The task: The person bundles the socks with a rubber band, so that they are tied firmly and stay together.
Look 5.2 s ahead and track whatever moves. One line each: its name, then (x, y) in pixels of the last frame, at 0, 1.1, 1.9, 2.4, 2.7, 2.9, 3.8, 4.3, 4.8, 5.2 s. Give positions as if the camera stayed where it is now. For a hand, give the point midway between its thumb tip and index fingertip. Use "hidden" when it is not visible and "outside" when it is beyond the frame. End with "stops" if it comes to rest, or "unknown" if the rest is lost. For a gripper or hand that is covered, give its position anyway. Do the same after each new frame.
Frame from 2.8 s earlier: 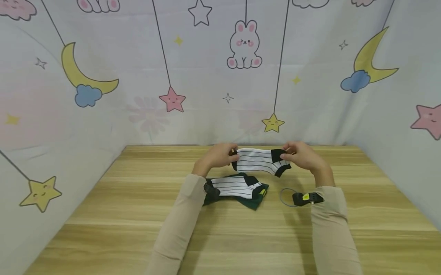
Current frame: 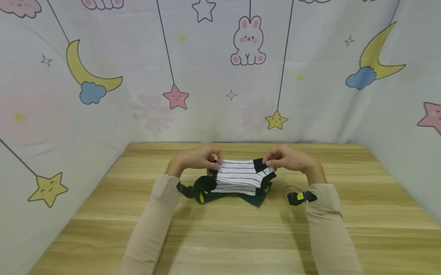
white striped sock with black toe and heel: (239, 173) (234, 180) (232, 183) stops
left hand: (217, 167) (212, 174) (211, 180) (209, 183) (209, 183) (209, 183) (209, 185) (209, 184) (212, 182) (213, 179)
right hand: (261, 164) (257, 171) (254, 177) (254, 180) (256, 181) (257, 180) (259, 185) (259, 184) (257, 180) (254, 173)

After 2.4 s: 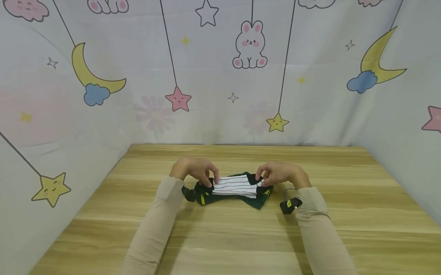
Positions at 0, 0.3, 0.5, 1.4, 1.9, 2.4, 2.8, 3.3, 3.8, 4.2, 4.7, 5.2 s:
left hand: (210, 184) (210, 185) (210, 185) (210, 186) (210, 185) (213, 183) (215, 181) (220, 172) (227, 165) (230, 158) (233, 160) (236, 160)
right hand: (256, 182) (257, 183) (258, 182) (260, 187) (260, 186) (258, 182) (255, 175) (253, 169) (250, 164) (247, 160) (244, 159) (241, 159)

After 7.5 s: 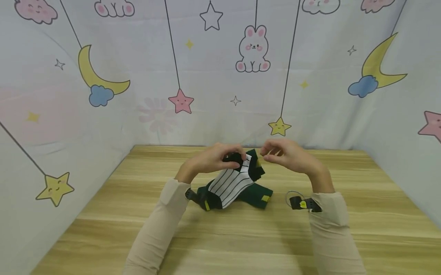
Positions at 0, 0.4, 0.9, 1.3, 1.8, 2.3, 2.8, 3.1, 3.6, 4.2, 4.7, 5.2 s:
white striped sock with black toe and heel: (230, 183) (230, 183) (229, 182) (230, 183) (237, 188) (237, 191) (239, 198) (237, 200) (238, 203) (231, 197) (230, 190) (229, 182)
stack of green and striped socks: (234, 190) (234, 190) (234, 189) (234, 190) (239, 195) (239, 198) (239, 204) (237, 205) (236, 207) (232, 200) (231, 191) (230, 183)
left hand: (238, 162) (236, 162) (236, 161) (237, 162) (248, 170) (252, 176) (254, 189) (252, 193) (247, 195) (244, 185) (242, 173) (238, 163)
right hand: (259, 157) (264, 158) (275, 161) (280, 165) (282, 168) (283, 170) (284, 179) (284, 182) (285, 187) (285, 191) (286, 192) (285, 185)

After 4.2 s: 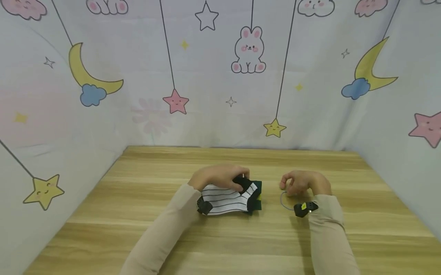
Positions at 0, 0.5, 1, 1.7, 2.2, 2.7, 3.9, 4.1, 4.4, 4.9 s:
white striped sock with black toe and heel: (227, 199) (226, 192) (225, 184) (225, 176) (225, 173) (225, 172) (226, 162) stops
stack of green and striped socks: (228, 201) (227, 192) (226, 185) (226, 177) (226, 173) (226, 171) (226, 162) stops
thin blue rubber band: (290, 200) (289, 200) (287, 194) (286, 166) (281, 155) (272, 152) (259, 150) (258, 148) (255, 150) (253, 154)
left hand: (240, 186) (238, 174) (234, 164) (226, 153) (227, 152) (226, 151) (224, 142) stops
right hand: (281, 192) (281, 193) (280, 185) (277, 154) (275, 147) (266, 145) (249, 150) (247, 142) (243, 141) (239, 140)

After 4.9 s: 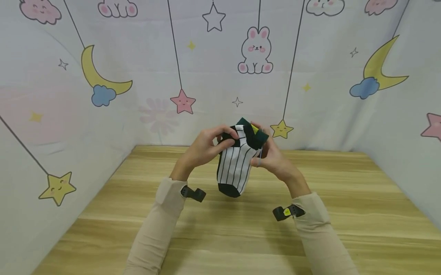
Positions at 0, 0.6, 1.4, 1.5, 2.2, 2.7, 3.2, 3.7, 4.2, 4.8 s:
white striped sock with black toe and heel: (236, 160) (242, 175) (244, 175) (244, 176) (247, 178) (247, 174) (261, 155) (255, 155) (251, 155) (250, 159)
stack of green and striped socks: (236, 160) (242, 175) (242, 175) (243, 176) (246, 178) (248, 176) (259, 158) (253, 158) (249, 160) (248, 162)
thin blue rubber band: (260, 154) (261, 159) (254, 160) (255, 159) (255, 157) (252, 148) (254, 130) (254, 130) (255, 130) (256, 134)
left hand: (231, 141) (239, 152) (242, 151) (243, 150) (246, 147) (242, 138) (241, 134) (250, 138) (247, 140) (249, 145)
right hand: (246, 140) (241, 145) (236, 152) (236, 152) (237, 150) (239, 145) (268, 126) (261, 126) stops

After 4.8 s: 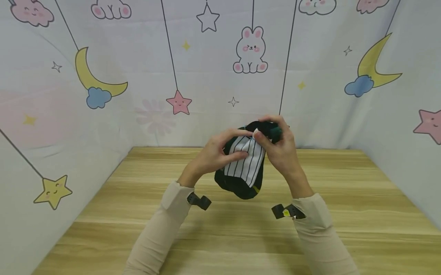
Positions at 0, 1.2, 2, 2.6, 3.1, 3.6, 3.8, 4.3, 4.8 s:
white striped sock with black toe and heel: (245, 158) (228, 148) (216, 138) (210, 132) (208, 133) (214, 135) (217, 137) (218, 145) (220, 150)
stack of green and striped socks: (243, 162) (229, 152) (218, 142) (211, 137) (209, 134) (214, 135) (217, 137) (218, 145) (220, 150)
thin blue rubber band: (250, 134) (248, 141) (235, 140) (243, 128) (240, 133) (246, 129) (249, 129) (245, 141) (246, 139)
left hand: (244, 145) (226, 130) (206, 116) (196, 111) (196, 113) (202, 116) (205, 119) (206, 122) (217, 126)
right hand: (253, 127) (258, 133) (242, 161) (263, 138) (256, 127) (262, 126) (259, 125) (240, 126) (237, 126)

